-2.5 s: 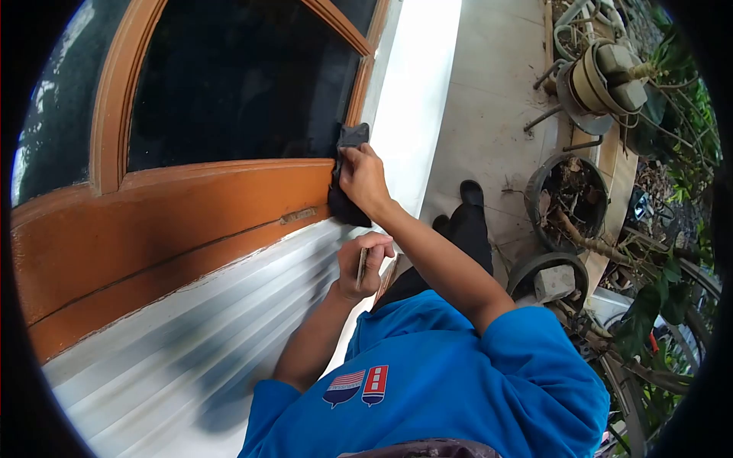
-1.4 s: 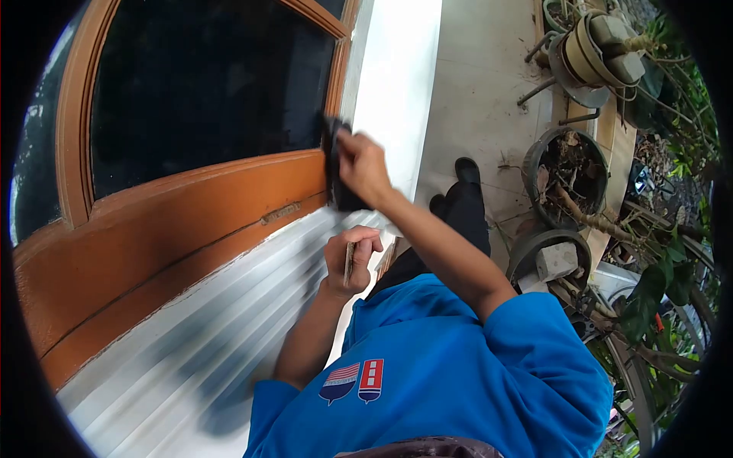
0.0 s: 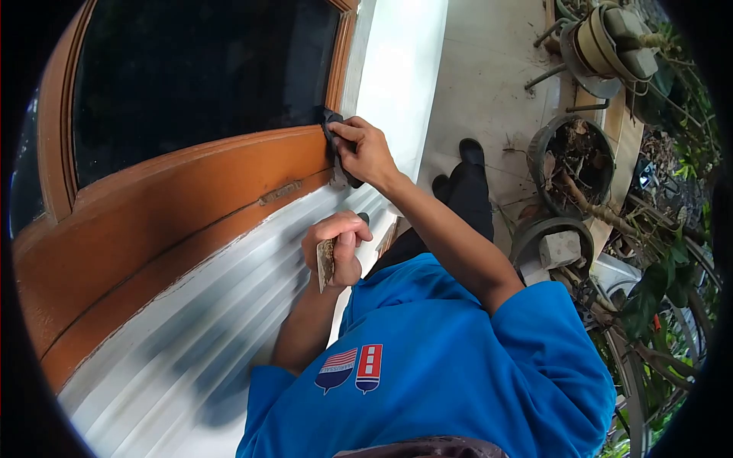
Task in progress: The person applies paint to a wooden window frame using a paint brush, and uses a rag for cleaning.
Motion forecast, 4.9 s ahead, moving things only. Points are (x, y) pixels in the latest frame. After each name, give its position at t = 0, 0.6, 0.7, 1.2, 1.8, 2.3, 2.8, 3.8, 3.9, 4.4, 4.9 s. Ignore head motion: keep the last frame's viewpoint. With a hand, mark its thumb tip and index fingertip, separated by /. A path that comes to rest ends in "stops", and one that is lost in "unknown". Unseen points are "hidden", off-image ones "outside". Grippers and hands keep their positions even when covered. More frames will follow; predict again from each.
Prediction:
dark cloth rag: (338, 143) (261, 128) (172, 146) (82, 186) (332, 139) (346, 78) (351, 111) (382, 132) (383, 166) (393, 232) (388, 260)
metal scraper with blue and black handle: (330, 254) (344, 264) (347, 267) (359, 289) (348, 276) (325, 258) (323, 247) (330, 232) (334, 233) (368, 238) (380, 202)
left hand: (349, 228)/(354, 218) (367, 236)/(375, 229) (371, 239)/(378, 231) (381, 255)/(388, 253) (368, 251)/(377, 244) (343, 231)/(350, 218) (343, 221)/(349, 211) (348, 218)/(359, 193) (352, 221)/(364, 193) (374, 229)/(376, 196) (369, 215)/(376, 202)
right hand: (337, 139)/(328, 127) (280, 138)/(257, 137) (209, 150)/(176, 158) (129, 190)/(98, 197) (333, 133)/(331, 125) (347, 78)/(345, 71) (348, 131)/(342, 115) (342, 142)/(342, 137) (338, 165)/(338, 158) (391, 237)/(389, 223) (383, 216)/(380, 192)

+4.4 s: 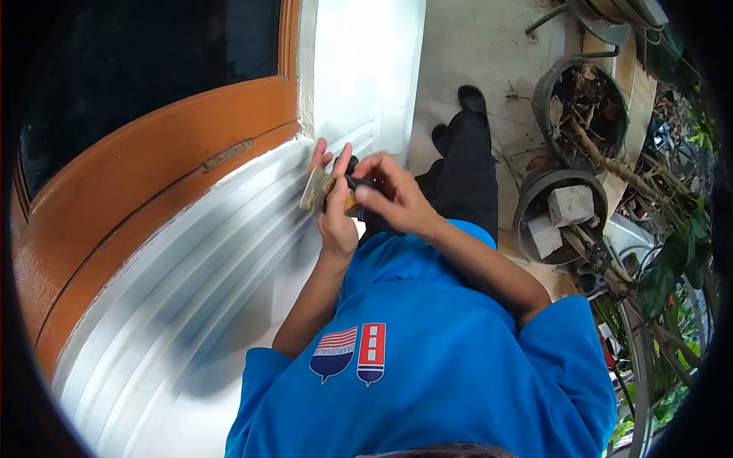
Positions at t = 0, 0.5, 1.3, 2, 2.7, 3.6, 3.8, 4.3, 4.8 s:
dark cloth rag: (362, 185) (363, 219) (354, 189) (354, 143) (346, 151) (348, 151) (347, 149) (345, 169) (347, 183)
metal scraper with blue and black handle: (332, 195) (348, 152) (341, 97) (328, 86) (312, 90) (314, 88) (312, 87) (304, 108) (308, 126)
left hand: (337, 184)/(340, 145) (334, 168)/(347, 153) (341, 148)/(344, 127) (325, 99)/(343, 85) (315, 104)/(335, 91) (320, 104)/(334, 94) (316, 102)/(332, 91) (314, 125)/(331, 112) (317, 144)/(335, 126)
right hand: (359, 192)/(358, 175) (352, 168)/(347, 140) (345, 103)/(354, 100) (331, 94)/(340, 90) (325, 106)/(328, 97) (327, 102)/(331, 96) (325, 101)/(329, 93) (323, 126)/(323, 115) (326, 144)/(329, 133)

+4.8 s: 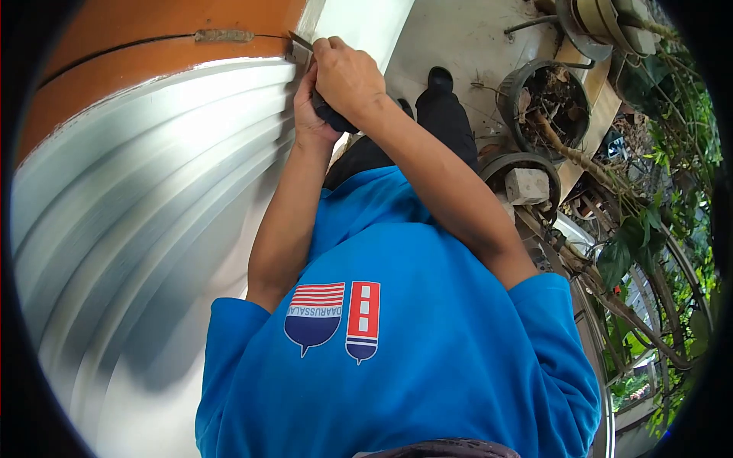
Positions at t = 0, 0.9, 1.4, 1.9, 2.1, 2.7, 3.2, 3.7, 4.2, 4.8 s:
dark cloth rag: (331, 113) (334, 92) (341, 80) (331, 106) (331, 111) (328, 109) (352, 125) (354, 119) (343, 71) (321, 46)
metal scraper with blue and black handle: (307, 45) (309, 23) (324, 10) (304, 40) (303, 47) (304, 40) (376, 46) (321, 147) (307, 132) (292, 155)
left hand: (308, 67)/(333, 52) (314, 45)/(333, 31) (322, 32)/(343, 22) (306, 62)/(333, 48) (310, 67)/(332, 50) (307, 63)/(329, 47) (331, 79)/(343, 64) (334, 129)/(361, 95) (318, 119)/(338, 98) (310, 151)/(345, 108)
right hand: (322, 66)/(326, 56) (324, 44)/(328, 32) (333, 32)/(338, 22) (321, 60)/(325, 48) (322, 64)/(326, 53) (318, 58)/(322, 48) (380, 71)/(376, 53) (360, 94)/(344, 108) (360, 43)/(348, 46) (327, 43)/(332, 23)

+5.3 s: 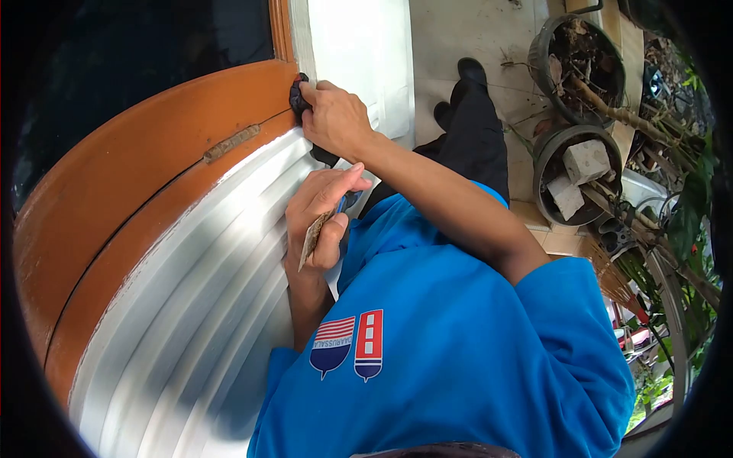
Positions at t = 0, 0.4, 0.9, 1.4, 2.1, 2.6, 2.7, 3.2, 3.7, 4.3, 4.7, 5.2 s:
dark cloth rag: (305, 105) (304, 109) (304, 112) (306, 117) (321, 115) (304, 115) (294, 124) (319, 130) (310, 127) (287, 132) (300, 124) (268, 140)
right hand: (311, 111)/(310, 97) (312, 114)/(309, 100) (307, 107)/(307, 95) (315, 119)/(311, 113) (326, 112)/(311, 93) (315, 127)/(301, 107) (319, 132)/(297, 117) (323, 127)/(312, 119) (310, 125)/(308, 119) (271, 142)/(277, 134) (294, 130)/(289, 118) (291, 150)/(269, 139)

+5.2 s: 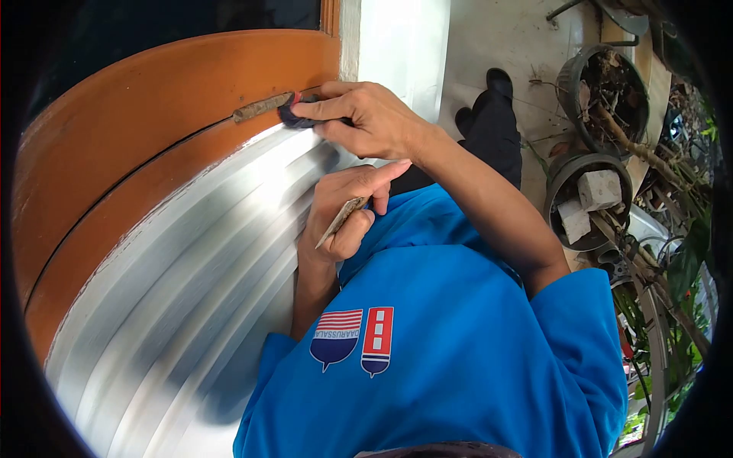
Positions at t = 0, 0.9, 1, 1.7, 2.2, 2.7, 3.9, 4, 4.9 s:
dark cloth rag: (302, 112) (313, 105) (253, 134) (429, 179) (487, 162) (534, 100) (422, 66) (395, 62) (342, 94)
metal scraper with blue and black handle: (353, 208) (354, 209) (355, 211) (354, 201) (425, 125) (462, 122) (432, 176) (383, 207) (306, 239)
left hand: (364, 222)/(403, 163) (363, 220)/(411, 170) (364, 226)/(410, 176) (355, 177)/(385, 166) (414, 90)/(439, 93) (481, 124)/(491, 118) (458, 172)/(460, 161) (420, 196)/(422, 180) (340, 276)/(370, 208)
right hand: (326, 127)/(303, 111) (340, 116)/(309, 111) (296, 138)/(256, 148) (429, 210)/(438, 182) (472, 195)/(476, 165) (525, 107)/(505, 73) (408, 62)/(404, 50) (378, 56)/(379, 42) (347, 102)/(340, 92)

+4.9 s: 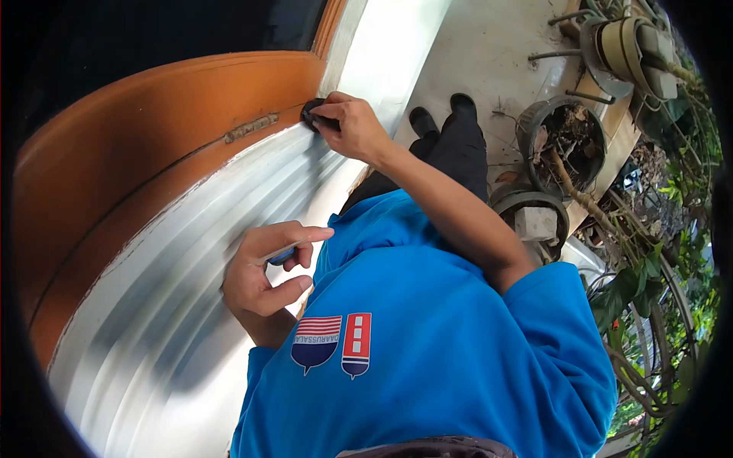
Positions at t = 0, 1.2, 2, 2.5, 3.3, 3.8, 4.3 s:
dark cloth rag: (316, 114) (395, 133) (407, 147) (373, 133) (317, 106) (317, 115) (401, 175)
metal scraper with blue and black handle: (278, 254) (351, 191) (340, 156) (342, 196) (336, 207) (331, 199) (370, 164)
left hand: (300, 283)/(330, 238) (365, 188)/(376, 187) (368, 136)/(365, 130) (367, 186)/(365, 174) (358, 197)/(363, 186) (355, 197)/(355, 179) (390, 162)/(384, 144)
right hand: (319, 123)/(314, 112) (414, 126)/(413, 111) (413, 165)/(416, 146) (361, 134)/(364, 114) (321, 107)/(320, 97) (327, 124)/(319, 111) (411, 184)/(387, 161)

